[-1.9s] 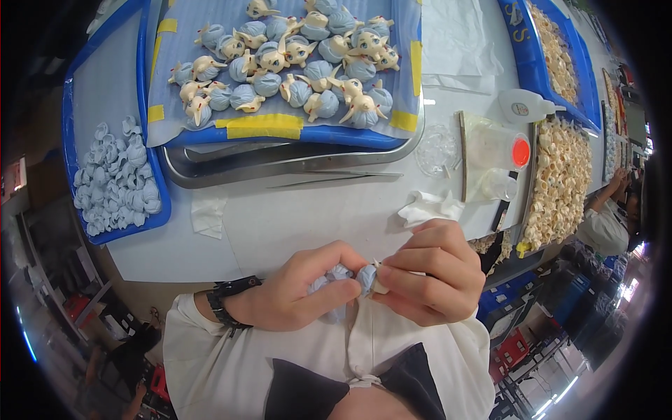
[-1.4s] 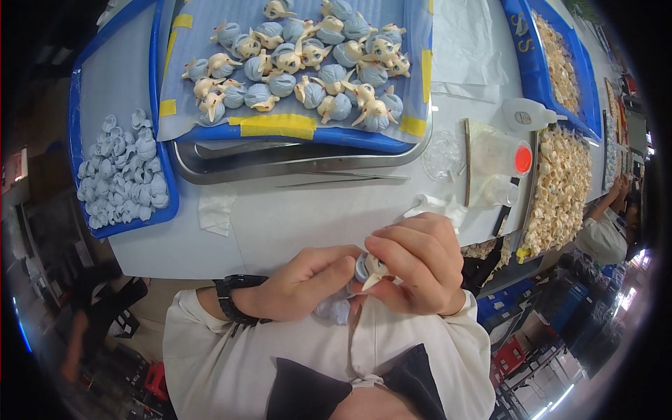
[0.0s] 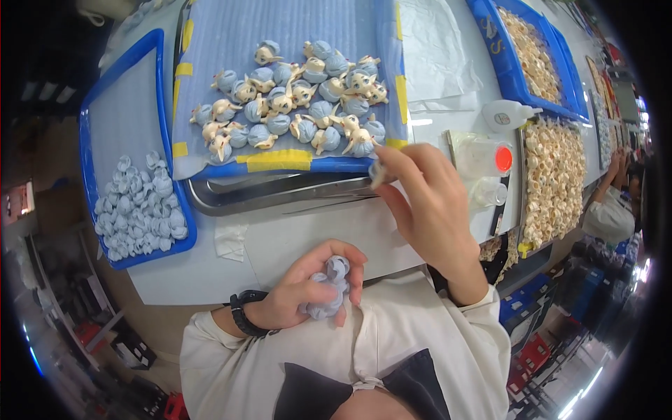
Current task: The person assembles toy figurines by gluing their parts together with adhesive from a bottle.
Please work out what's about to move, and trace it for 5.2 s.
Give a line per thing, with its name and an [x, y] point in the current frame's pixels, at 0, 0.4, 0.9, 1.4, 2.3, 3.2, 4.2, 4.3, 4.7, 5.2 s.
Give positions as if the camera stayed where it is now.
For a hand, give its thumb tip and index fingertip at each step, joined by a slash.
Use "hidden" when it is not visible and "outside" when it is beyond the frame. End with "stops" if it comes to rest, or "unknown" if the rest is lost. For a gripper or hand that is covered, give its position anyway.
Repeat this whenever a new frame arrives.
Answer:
doll head with blue hair: [378, 173] [376, 156] [372, 135] [379, 135] stops
bunch of light blue hair pieces: [328, 288] [315, 288] [302, 284] [310, 280] [331, 278] [324, 280] [332, 286] [332, 286] [317, 268] [323, 265]
cream doll head with pointed ears: hidden hidden hidden hidden [539, 246] [382, 265] [494, 222] [500, 219] [522, 208] [508, 200]
light blue hair piece: hidden hidden hidden hidden [363, 268] [357, 271] [356, 289] [362, 288] [342, 266] [350, 263]
left hand: [338, 279]/[361, 263] [325, 277]/[345, 267] [303, 267]/[326, 253] [316, 292]/[331, 259] [345, 277]/[367, 242] [342, 282]/[369, 250] [351, 300]/[363, 276] [351, 296]/[364, 270] [332, 283]/[346, 240] [335, 278]/[351, 242]
right hand: [382, 192]/[385, 163] [366, 124]/[367, 94] [370, 174]/[368, 163] [571, 221]/[576, 205] [552, 243]/[548, 231] [381, 280]/[385, 250] [385, 295]/[381, 265] [393, 296]/[397, 265] [515, 211]/[529, 202] [500, 202]/[516, 189]

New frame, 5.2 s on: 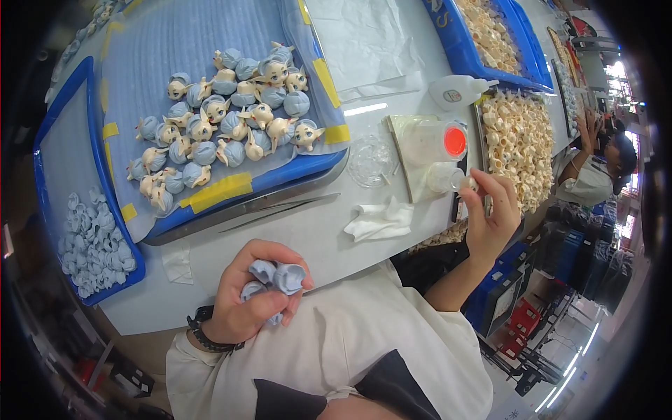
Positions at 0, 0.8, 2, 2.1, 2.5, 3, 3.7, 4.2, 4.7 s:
bunch of light blue hair pieces: [261, 283] [268, 285] [273, 293] [274, 288] [272, 288] [269, 285] [263, 287] [214, 283] [253, 294]
cream doll head with pointed ears: [468, 185] [463, 182] [463, 183] [464, 183] [467, 186] [335, 290] [286, 286] [238, 192] [207, 106]
light blue hair piece: [290, 278] [299, 283] [309, 288] [310, 289] [312, 291] [314, 278] hidden hidden [221, 136]
left hand: [276, 296]/[289, 255] [286, 298]/[303, 261] [296, 303]/[316, 270] [298, 303]/[317, 268] [297, 304]/[312, 271] [299, 294]/[310, 258] [288, 291]/[294, 268] [168, 263]/[209, 242] [259, 284]/[285, 258]
right hand: [459, 189]/[476, 172] [457, 184]/[474, 172] [459, 185]/[474, 176] [460, 185]/[474, 176] [464, 187]/[478, 178] [341, 325]/[347, 281] [284, 299]/[298, 259] [286, 212]/[269, 160] [532, 169]/[539, 167]

